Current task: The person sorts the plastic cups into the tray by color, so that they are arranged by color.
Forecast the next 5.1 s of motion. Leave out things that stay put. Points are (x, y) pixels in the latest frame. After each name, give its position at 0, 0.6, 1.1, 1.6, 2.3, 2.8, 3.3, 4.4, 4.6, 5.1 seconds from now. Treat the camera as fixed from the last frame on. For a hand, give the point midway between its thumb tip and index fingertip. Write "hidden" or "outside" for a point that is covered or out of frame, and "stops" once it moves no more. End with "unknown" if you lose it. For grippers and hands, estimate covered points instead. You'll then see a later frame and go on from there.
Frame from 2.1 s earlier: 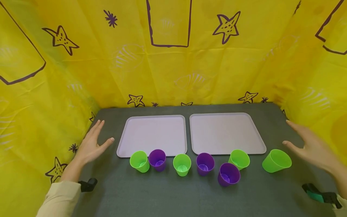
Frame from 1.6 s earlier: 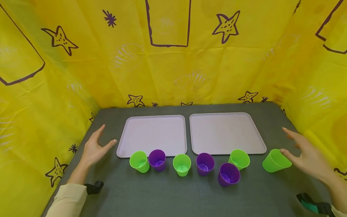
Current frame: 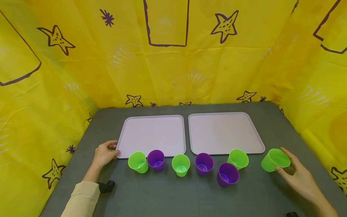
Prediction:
green plastic cup: (275, 160) (275, 160) (275, 155) (269, 140) (251, 118) (229, 108) (204, 105) (164, 114) (158, 115) (149, 122)
right hand: (280, 159) (279, 158) (279, 152) (271, 138) (251, 115) (229, 105) (203, 101) (161, 110) (155, 112) (144, 118)

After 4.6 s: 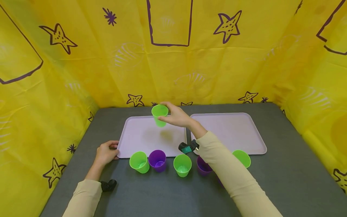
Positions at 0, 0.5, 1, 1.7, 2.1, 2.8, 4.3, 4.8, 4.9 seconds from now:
green plastic cup: (160, 115) (150, 121) (143, 128) (135, 130) (134, 131) (130, 129) stops
right hand: (157, 111) (146, 117) (138, 123) (129, 126) (129, 127) (127, 125) (125, 139) (128, 152) (128, 153)

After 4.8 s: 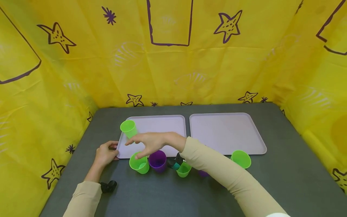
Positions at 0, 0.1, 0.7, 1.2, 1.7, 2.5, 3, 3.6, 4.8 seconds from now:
green plastic cup: (139, 163) (139, 163) (139, 163) (138, 161) (136, 155) (139, 141) (143, 133) (144, 130) (144, 129)
right hand: (127, 153) (128, 154) (133, 163) (133, 161) (130, 155) (134, 139) (138, 130) (139, 126) (139, 122)

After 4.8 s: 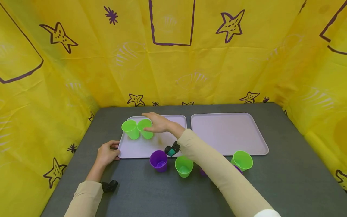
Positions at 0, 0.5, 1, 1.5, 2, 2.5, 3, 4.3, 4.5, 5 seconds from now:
green plastic cup: (184, 166) (184, 166) (184, 166) (184, 166) (184, 166) (184, 166) (183, 166) (174, 144) (173, 140) (168, 132)
right hand: (140, 122) (139, 125) (144, 134) (161, 148) (174, 159) (180, 166) (181, 167) (172, 142) (169, 138) (165, 130)

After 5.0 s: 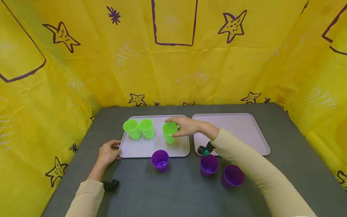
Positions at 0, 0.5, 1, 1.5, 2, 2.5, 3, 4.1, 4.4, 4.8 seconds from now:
green plastic cup: (170, 132) (166, 129) (163, 128) stops
right hand: (166, 130) (162, 125) (159, 124) (157, 124) (157, 124) (162, 120) (170, 122) (225, 131) (235, 138) (243, 155)

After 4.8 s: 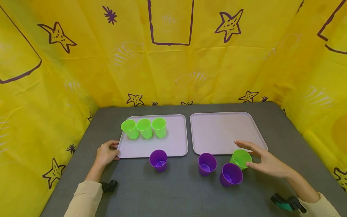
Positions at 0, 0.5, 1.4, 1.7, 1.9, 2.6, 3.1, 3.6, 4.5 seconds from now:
green plastic cup: (241, 159) (241, 160) (237, 148) (230, 141) (222, 135) (200, 125) (187, 124) (180, 125) (174, 127)
right hand: (241, 154) (241, 159) (237, 145) (229, 138) (222, 132) (198, 123) (185, 122) (177, 122) (171, 124)

